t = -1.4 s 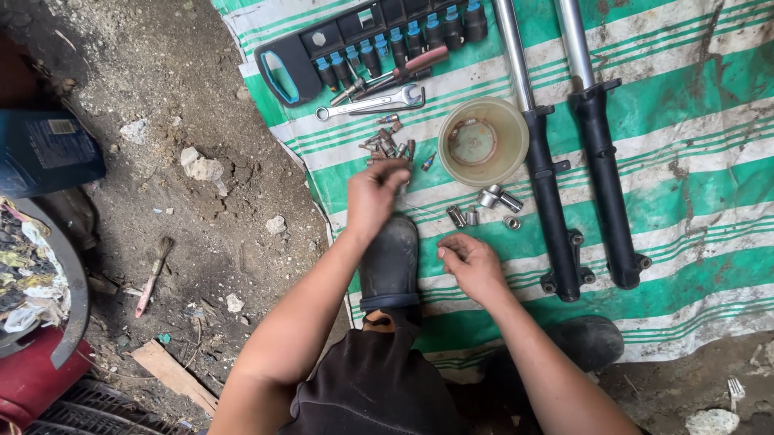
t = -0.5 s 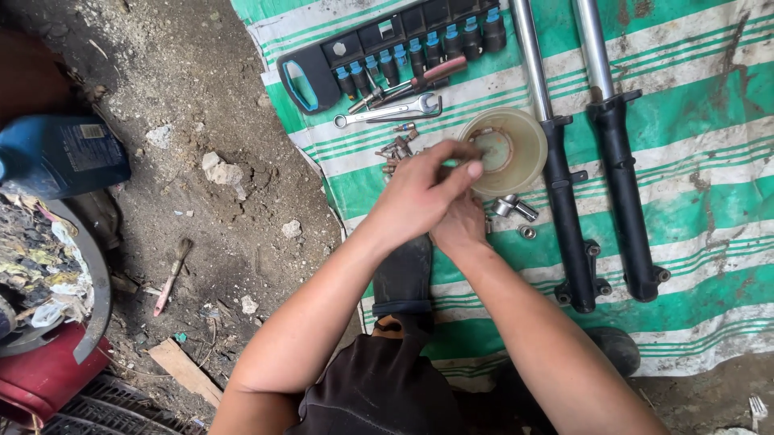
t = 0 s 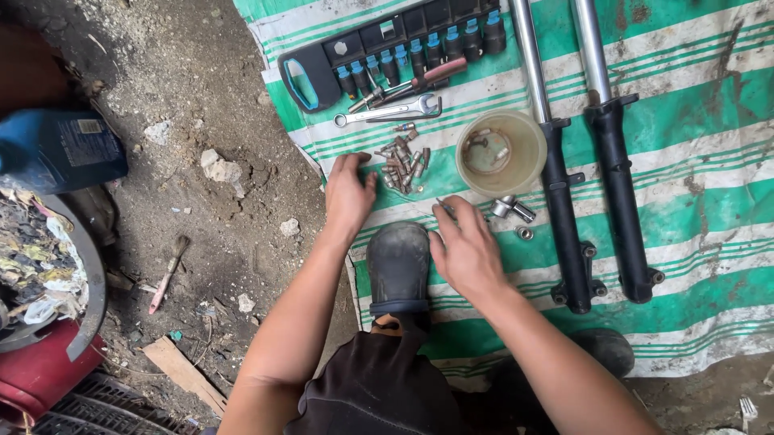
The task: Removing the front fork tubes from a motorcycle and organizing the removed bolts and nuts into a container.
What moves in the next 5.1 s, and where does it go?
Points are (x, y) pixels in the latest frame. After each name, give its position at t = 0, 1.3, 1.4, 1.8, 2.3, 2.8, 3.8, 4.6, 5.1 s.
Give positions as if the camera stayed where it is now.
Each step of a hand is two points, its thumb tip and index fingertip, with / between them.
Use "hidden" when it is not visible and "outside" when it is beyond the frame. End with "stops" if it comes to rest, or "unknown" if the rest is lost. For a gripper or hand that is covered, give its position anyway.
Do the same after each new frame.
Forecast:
handful of rusty metal bits: hidden (388, 161) (384, 161) (404, 163) (457, 150) (459, 186) (462, 137) stops
silver hex bit: hidden hidden hidden hidden hidden (471, 231) (489, 244) (483, 241) (490, 232)
left hand: (374, 177)/(370, 158) (382, 154)/(386, 148) (373, 154)/(379, 148) (392, 153)/(405, 149) (440, 139)/(456, 136) (452, 169)/(469, 169) (453, 252)/(453, 250) (468, 242)/(474, 227) (464, 228)/(475, 206)
right hand: (434, 232)/(436, 204) (444, 271)/(442, 255) (445, 271)/(443, 255) (445, 272)/(438, 257) (441, 271)/(435, 258) (475, 232)/(491, 212) (493, 246)/(491, 231) (489, 246)/(488, 226) (502, 237)/(492, 220)

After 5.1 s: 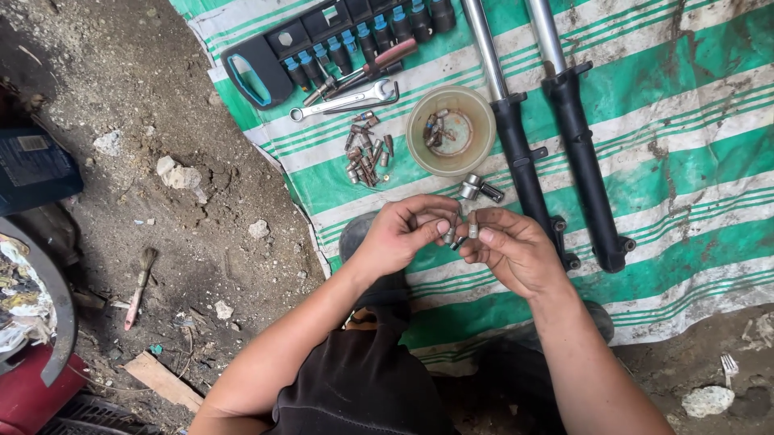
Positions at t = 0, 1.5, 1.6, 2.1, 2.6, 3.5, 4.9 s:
L-shaped hex key: (348, 110) (348, 110) (348, 110) hidden hidden (437, 223) (423, 250)
silver hex bit: (473, 228) (487, 227) (478, 240) (464, 245) (462, 241) (469, 237) hidden
dark screwdriver bit: (450, 233) hidden hidden (439, 253) stops
left hand: (445, 225)/(456, 203) (437, 245)/(445, 233) (437, 254)/(442, 245) (406, 117)/(406, 114) (395, 112)/(391, 112) (433, 225)/(441, 197) (430, 220)/(436, 211)
right hand: (485, 233)/(474, 216) (484, 230)/(486, 211) (476, 238)/(476, 218) (470, 247)/(463, 229) (471, 249)/(466, 231) (465, 249)/(466, 228) (418, 271)/(423, 275)

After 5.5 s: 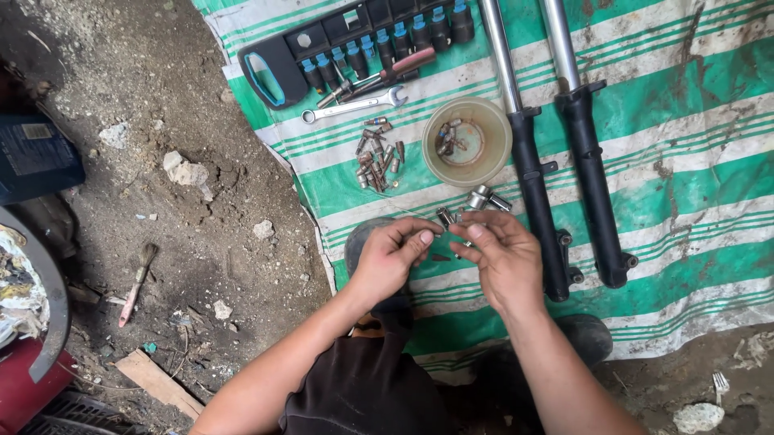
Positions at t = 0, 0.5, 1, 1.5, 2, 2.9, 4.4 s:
L-shaped hex key: (443, 230) (444, 228) (444, 227) (445, 227) (430, 216) (428, 228) (428, 228)
left hand: (430, 232)/(439, 230) (430, 226)/(443, 223) (430, 223)/(443, 223) (432, 221)/(445, 225) (425, 216)/(438, 217) (361, 180)/(354, 154) (367, 185)/(354, 165)
right hand: (474, 226)/(477, 216) (461, 233)/(464, 220) (459, 234)/(461, 224) (460, 236)/(463, 226) (483, 227)/(483, 224) (470, 261)/(483, 261) (458, 265)/(461, 260)

